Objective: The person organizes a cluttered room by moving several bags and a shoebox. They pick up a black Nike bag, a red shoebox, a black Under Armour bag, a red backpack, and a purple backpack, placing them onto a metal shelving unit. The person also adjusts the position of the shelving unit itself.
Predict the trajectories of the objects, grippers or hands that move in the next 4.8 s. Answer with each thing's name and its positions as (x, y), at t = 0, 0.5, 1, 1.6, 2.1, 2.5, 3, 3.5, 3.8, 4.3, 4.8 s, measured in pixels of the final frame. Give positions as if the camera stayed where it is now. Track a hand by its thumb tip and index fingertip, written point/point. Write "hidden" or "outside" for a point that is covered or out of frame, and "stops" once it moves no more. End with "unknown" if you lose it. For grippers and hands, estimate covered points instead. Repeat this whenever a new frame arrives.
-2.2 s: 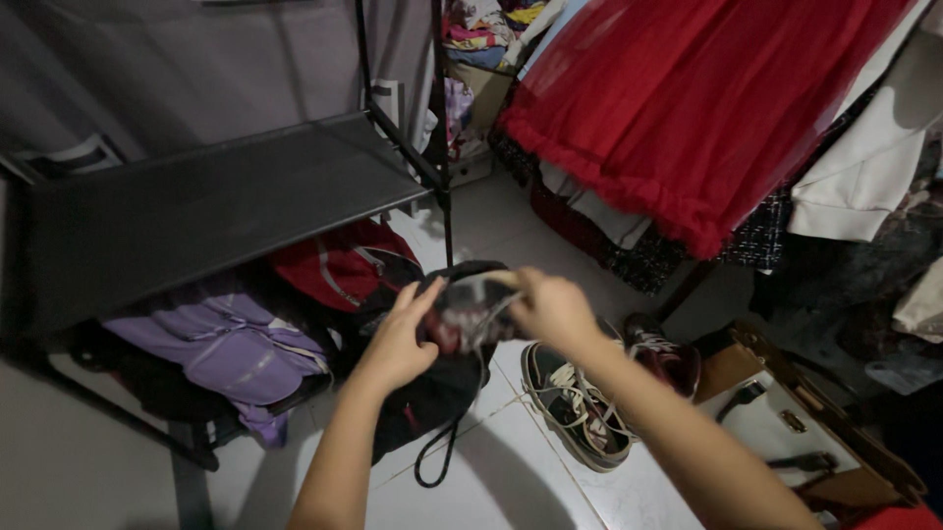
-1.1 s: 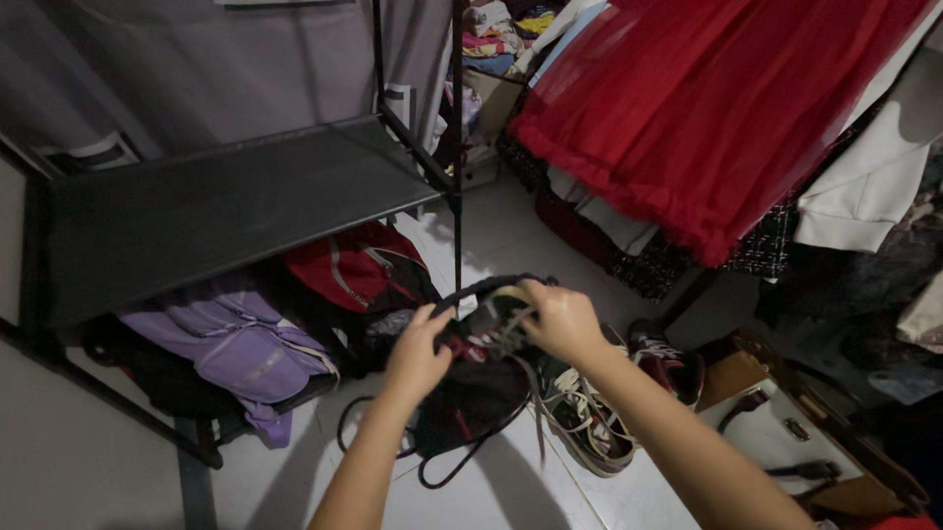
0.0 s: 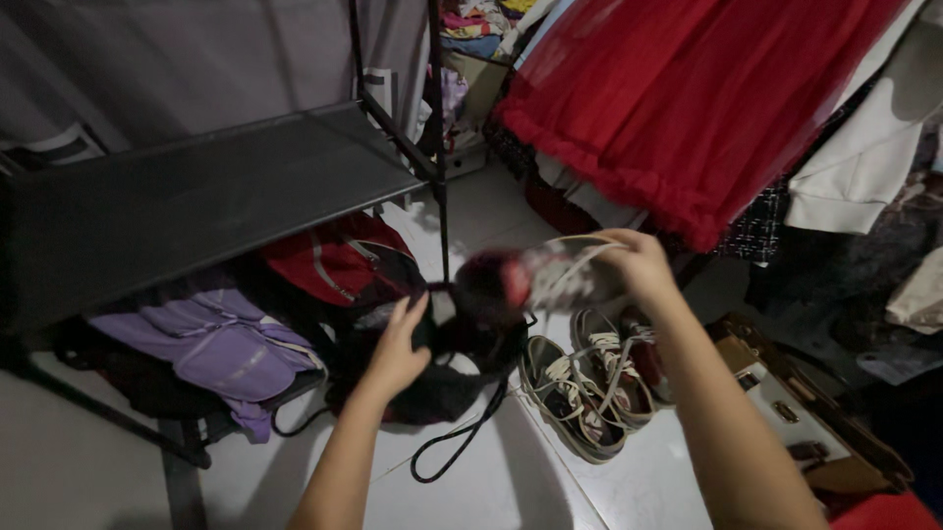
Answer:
black drawstring bag: (442, 368) (459, 371) (453, 367) (420, 377) (417, 370) (421, 369) (447, 381) (451, 372) (444, 353) (439, 362) (465, 327)
black and red high-top sneaker: (542, 280) (541, 319) (554, 314) stops
left hand: (421, 352)/(426, 293) (444, 359)/(456, 306) (434, 341)/(440, 296) (343, 309)/(356, 292) (363, 298)/(371, 286) (359, 317)/(365, 284) (416, 334)/(436, 291) (427, 335)/(443, 298) (411, 316)/(422, 281) (402, 311)/(401, 272) (441, 364)/(417, 322)
right hand: (598, 250)/(591, 237) (565, 329)/(559, 332) (507, 336)/(506, 329) (493, 397)/(513, 386) (472, 439)/(453, 417) (504, 415)/(463, 389) (497, 374)/(481, 364) (461, 410)/(456, 353) (459, 373)/(457, 331) (454, 335)/(449, 330) (467, 293)/(464, 294)

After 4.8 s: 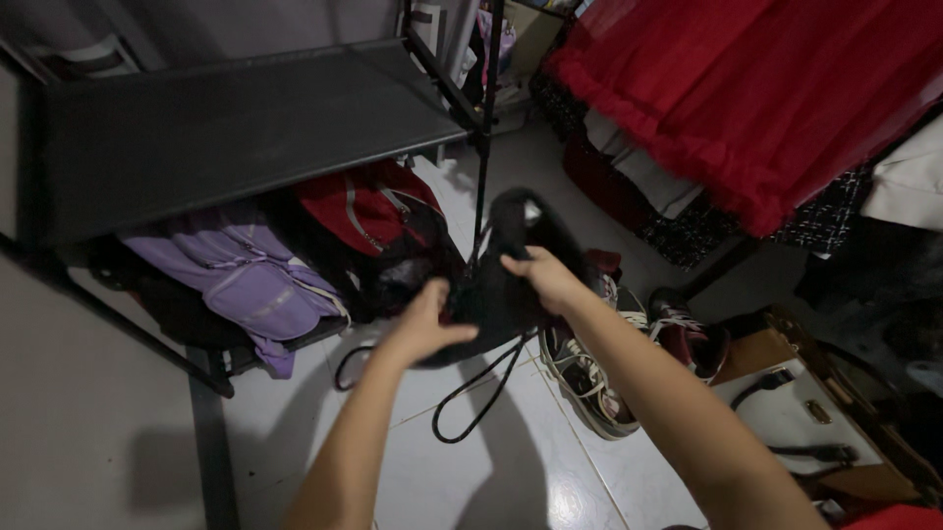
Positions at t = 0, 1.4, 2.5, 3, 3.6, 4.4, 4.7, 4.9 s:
black drawstring bag: (498, 294) (507, 316) (492, 316) (504, 320) (461, 373) (471, 331) (492, 310) (514, 307)
left hand: (471, 329)/(449, 284) (481, 312)/(478, 295) (496, 340)/(483, 312) (485, 321)/(479, 300) (433, 300)/(450, 286) (424, 283)/(452, 255) (436, 282)/(468, 235) (458, 288)/(482, 231)
right hand: (504, 259)/(499, 260) (531, 262)/(526, 265) (518, 277)/(499, 259) (518, 265)/(501, 242) (433, 408)/(422, 334) (518, 422)/(487, 369) (517, 374)/(502, 325) (633, 255)/(631, 240)

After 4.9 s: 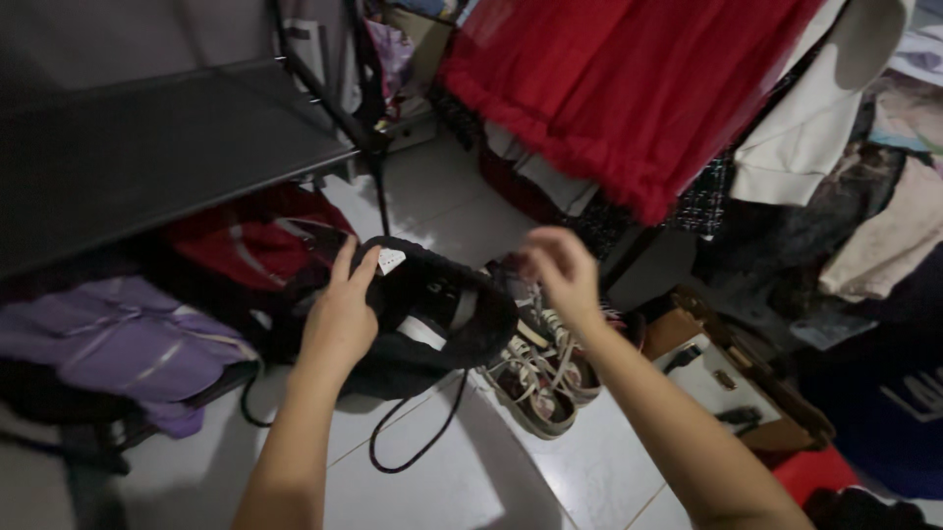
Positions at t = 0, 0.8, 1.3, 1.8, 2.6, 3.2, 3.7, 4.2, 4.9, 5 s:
black drawstring bag: (420, 324) (430, 320) (403, 321) (368, 365) (344, 358) (420, 364) (430, 345) (376, 353) (365, 318) (365, 320)
black and red high-top sneaker: (523, 297) (520, 283) (527, 245) (419, 328) (439, 356) (450, 339) (391, 394) (379, 366) (383, 358) (382, 366)
left hand: (357, 313)/(376, 250) (370, 312)/(384, 252) (370, 298)/(371, 239) (354, 304)/(363, 247) (417, 306)/(417, 300) (427, 300)/(427, 292) (409, 332)/(407, 291) (346, 266)/(350, 260) (333, 269)/(321, 265) (317, 263)/(315, 267)
right hand: (535, 255)/(532, 240) (532, 289)/(548, 281) (591, 265)/(597, 237) (439, 369)/(443, 336) (434, 378)/(439, 342) (448, 356)/(442, 326) (384, 405)/(379, 380) (369, 434)/(359, 406) (392, 391)/(380, 379) (403, 394)/(397, 385)

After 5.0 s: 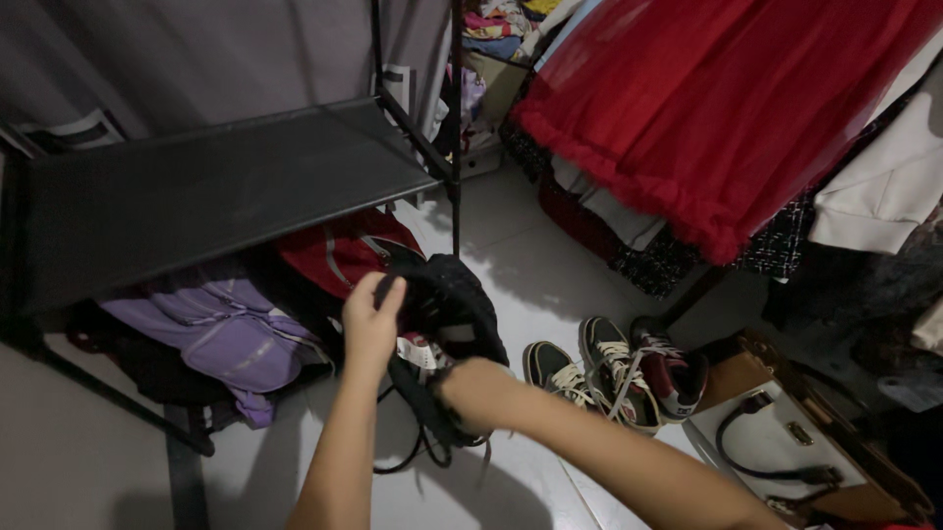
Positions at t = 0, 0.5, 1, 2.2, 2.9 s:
black drawstring bag: (439, 336) (430, 330) (457, 349) (489, 353) (483, 380)
black and red high-top sneaker: (439, 386) (448, 393) (486, 369) stops
black and red high-top sneaker: (669, 368) (669, 368) (669, 368) (654, 362) (629, 309)
left hand: (403, 279)/(399, 283) (387, 275)/(389, 276) (402, 277)/(396, 279) (443, 278)/(445, 275) (447, 297)/(447, 294)
right hand: (465, 413)/(459, 404) (457, 388)/(449, 351) (519, 282)/(528, 285) (651, 374)/(662, 377) (690, 279)/(685, 256)

